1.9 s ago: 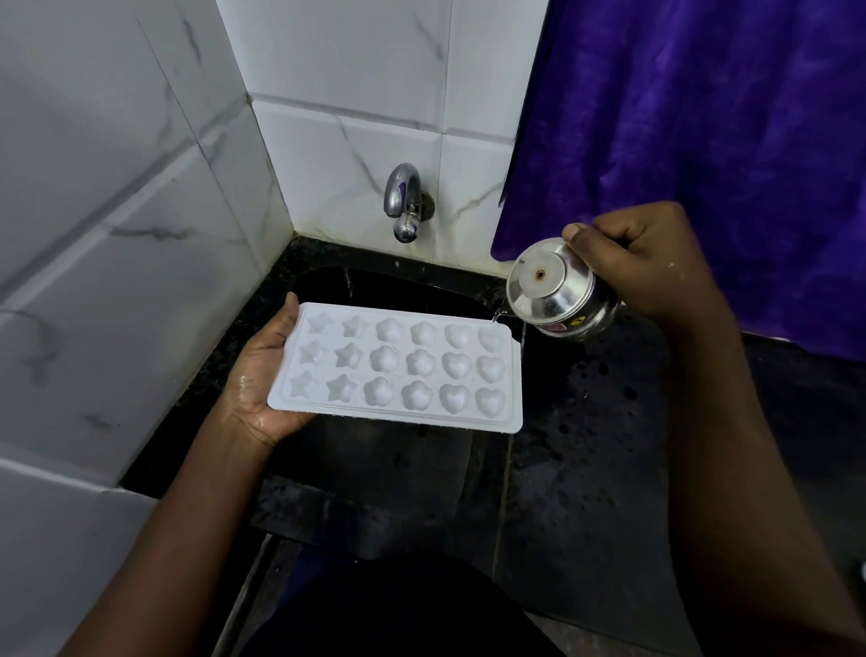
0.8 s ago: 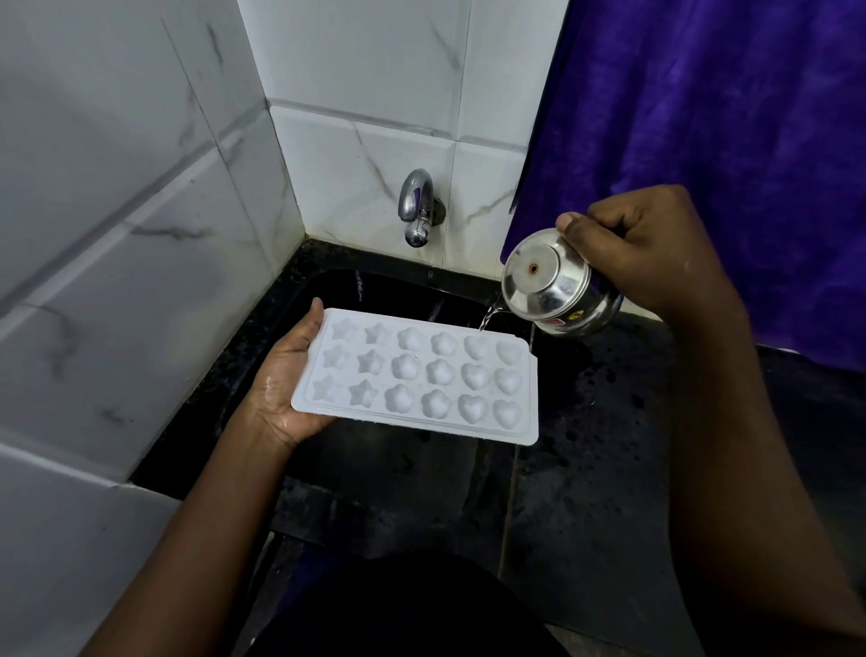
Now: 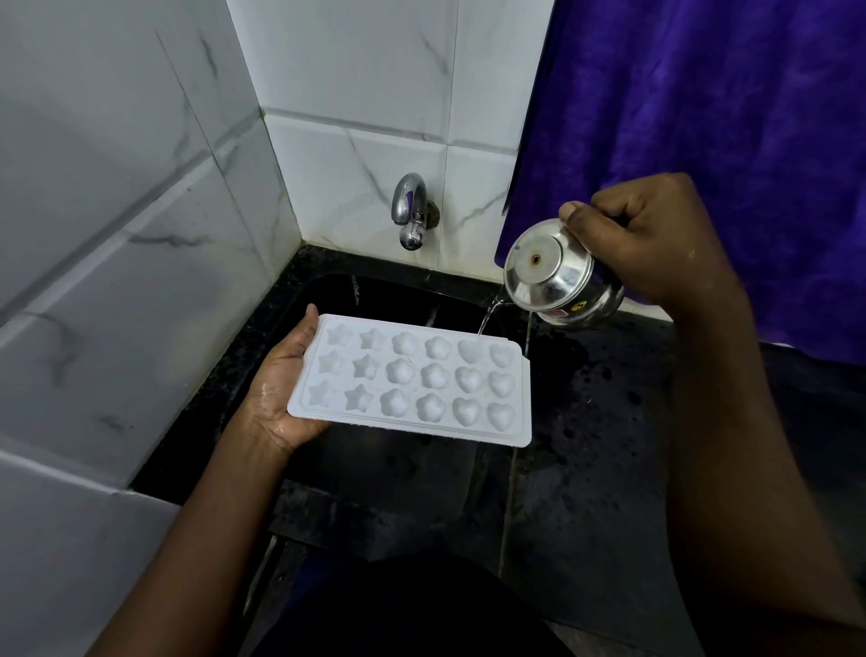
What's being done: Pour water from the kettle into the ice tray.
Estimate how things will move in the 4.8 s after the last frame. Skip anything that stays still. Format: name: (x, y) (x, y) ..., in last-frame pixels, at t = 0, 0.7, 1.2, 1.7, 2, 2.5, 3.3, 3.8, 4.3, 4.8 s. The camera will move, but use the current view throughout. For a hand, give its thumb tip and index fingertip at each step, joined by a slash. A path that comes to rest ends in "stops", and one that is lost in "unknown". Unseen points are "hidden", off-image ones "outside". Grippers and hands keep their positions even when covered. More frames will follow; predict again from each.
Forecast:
white ice tray with star, flower and heart molds: (413, 379) (424, 381) (426, 384) (425, 387) (431, 388) (437, 391) (437, 391) (450, 399) stops
small steel kettle with lid: (562, 275) (531, 280) (529, 273) (519, 272) (503, 271) (500, 276) (494, 266) (473, 275) (472, 276) (456, 269)
left hand: (324, 308)/(381, 330) (330, 309)/(390, 331) (332, 312)/(389, 333) (331, 313)/(391, 336) (338, 314)/(396, 335) (345, 313)/(403, 337) (344, 313)/(403, 336) (357, 315)/(417, 344) stops
right hand: (564, 202)/(592, 255) (526, 213)/(575, 259) (527, 203)/(573, 252) (523, 198)/(565, 251) (509, 197)/(554, 252) (492, 208)/(540, 255) (502, 191)/(544, 246) (466, 211)/(511, 258) (460, 214)/(503, 258) (462, 190)/(489, 246)

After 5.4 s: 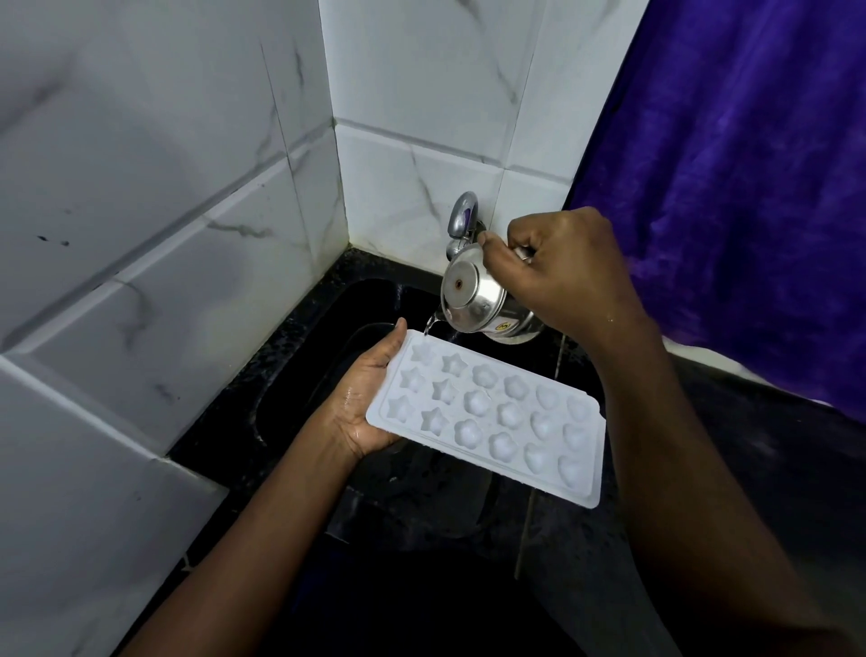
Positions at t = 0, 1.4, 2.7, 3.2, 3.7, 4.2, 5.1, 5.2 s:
white ice tray with star, flower and heart molds: (490, 415) (488, 403) (477, 399) (472, 401) (462, 395) (456, 396) (452, 390) (452, 389)
small steel kettle with lid: (491, 291) (482, 296) (503, 319) (506, 320) (527, 319) (518, 334) (521, 322) (523, 320)
left hand: (412, 322)/(462, 358) (407, 317)/(452, 341) (392, 320)/(444, 348) (387, 323)/(444, 351) (375, 319)/(428, 343) (368, 321)/(423, 344) stops
right hand: (489, 232)/(535, 276) (477, 230)/(528, 274) (495, 257)/(549, 301) (500, 254)/(551, 298) (535, 249)/(579, 302) (510, 277)/(563, 318) (524, 257)/(573, 306) (530, 254)/(579, 303)

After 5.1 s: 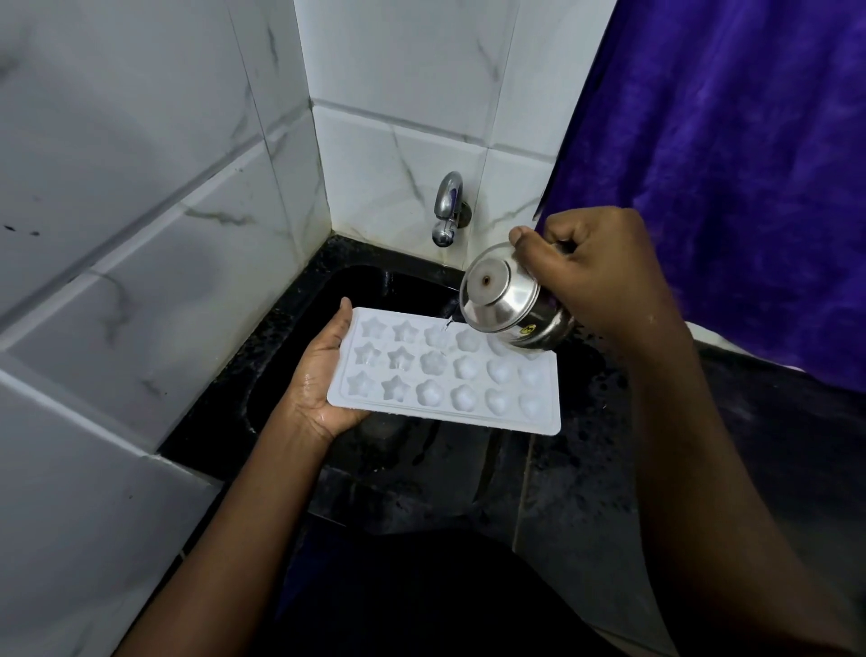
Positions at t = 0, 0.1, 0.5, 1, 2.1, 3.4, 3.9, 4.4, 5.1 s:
white ice tray with star, flower and heart molds: (447, 370) (447, 368) (440, 367) (433, 367) (415, 372) (401, 362) (399, 354) stops
small steel kettle with lid: (514, 297) (516, 295) (539, 298) (535, 301) (542, 307) (551, 287) (561, 291) (560, 291) (557, 286)
left hand: (355, 299)/(416, 322) (354, 300)/(415, 322) (345, 302)/(406, 320) (336, 304)/(398, 322) (316, 312)/(382, 328) (304, 305)/(368, 322) (305, 300)/(366, 314) stops
right hand: (516, 231)/(565, 278) (521, 228)/(571, 275) (524, 240)/(581, 278) (520, 245)/(581, 281) (532, 251)/(584, 290) (557, 221)/(597, 269) (553, 237)/(600, 278) (553, 236)/(600, 277) (551, 230)/(598, 272)

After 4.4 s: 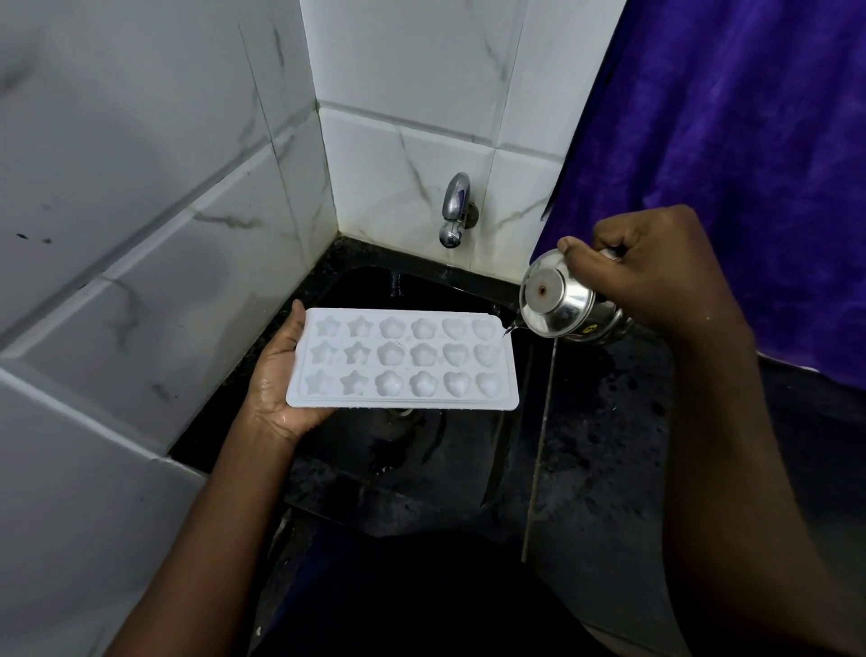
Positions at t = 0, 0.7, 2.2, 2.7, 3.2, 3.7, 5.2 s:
white ice tray with star, flower and heart molds: (405, 358) (408, 356) (382, 351) (394, 353) (390, 353) (390, 354) (407, 360)
small steel kettle with lid: (572, 295) (569, 290) (545, 286) (525, 287) (502, 301) (508, 288) (487, 295)
left hand: (310, 304)/(372, 318) (313, 302)/(373, 316) (288, 303)/(350, 316) (304, 303)/(365, 317) (300, 304)/(361, 316) (300, 305)/(359, 318) (315, 307)/(376, 321)
right hand: (565, 240)/(613, 281) (563, 234)/(612, 277) (528, 241)/(604, 269) (513, 233)/(582, 272) (483, 257)/(559, 277) (515, 214)/(556, 271) (486, 231)/(542, 276)

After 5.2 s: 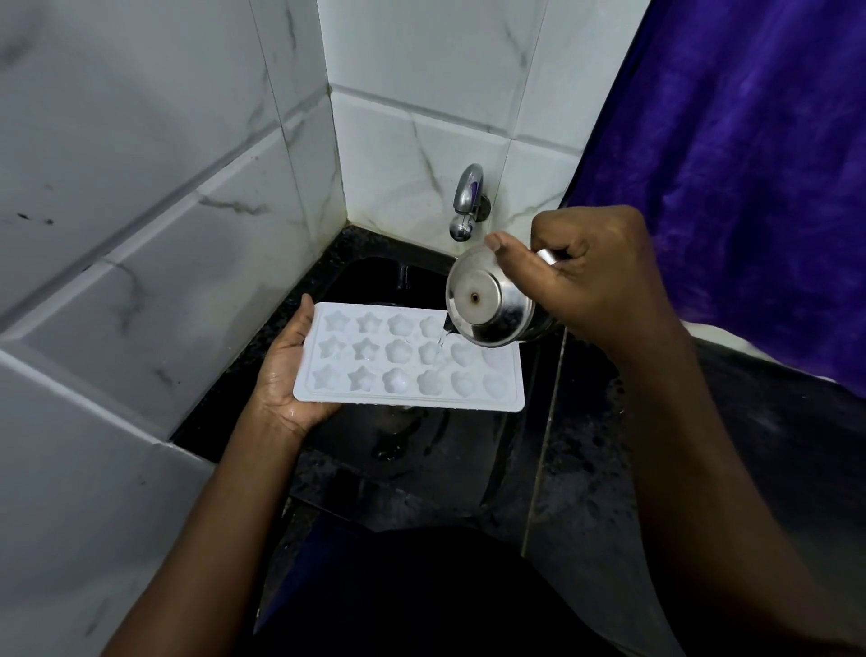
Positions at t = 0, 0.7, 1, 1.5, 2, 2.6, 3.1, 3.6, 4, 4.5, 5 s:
white ice tray with star, flower and heart molds: (411, 356) (418, 353) (419, 352) (422, 355) (439, 359) (445, 365) (442, 367) (448, 367) stops
small steel kettle with lid: (498, 294) (464, 299) (463, 289) (462, 292) (445, 294) (441, 296) (442, 292) (424, 312) (405, 314) (406, 302) (411, 305)
left hand: (319, 298)/(381, 315) (326, 292)/(394, 312) (327, 292)/(393, 310) (328, 293)/(393, 312) (341, 292)/(408, 311) (356, 296)/(414, 318) (350, 302)/(408, 322) (361, 304)/(417, 320) (357, 306)/(389, 317) unknown
right hand: (499, 227)/(557, 277) (456, 244)/(519, 277) (458, 233)/(522, 268) (462, 232)/(527, 275) (447, 240)/(507, 283) (441, 246)/(492, 280) (449, 231)/(501, 277) (414, 261)/(473, 292) (385, 278)/(447, 291) (390, 267)/(451, 281) (405, 256)/(468, 284)

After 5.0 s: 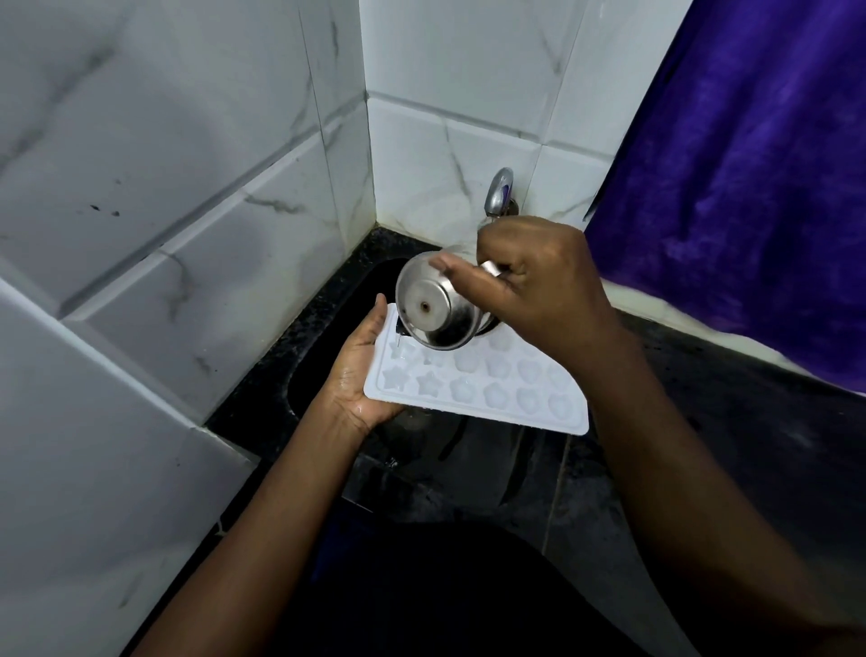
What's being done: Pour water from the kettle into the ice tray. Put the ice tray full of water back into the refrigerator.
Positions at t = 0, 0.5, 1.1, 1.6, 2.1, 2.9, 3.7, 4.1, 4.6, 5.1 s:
white ice tray with star, flower and heart molds: (479, 367) (467, 370) (486, 362) (535, 368) (558, 372) (553, 396) (388, 472) (263, 589) outside outside
small steel kettle with lid: (447, 298) (512, 299) (631, 305) (662, 350) (642, 353) (640, 356) (640, 356) hidden hidden hidden
left hand: (394, 301)/(427, 311) (378, 301)/(436, 325) (411, 294)/(461, 317) (471, 299)/(517, 323) (501, 304)/(539, 330) (478, 335)/(525, 360) (257, 453)/(334, 448) outside/(188, 596) outside unknown
right hand: (445, 250)/(503, 279) (540, 234)/(568, 290) (686, 265)/(673, 317) (700, 335)/(686, 352) (668, 348)/(659, 364) (665, 382)/(610, 380) (477, 399)/(446, 412) (344, 471)/(322, 491) (183, 617)/(178, 643) outside

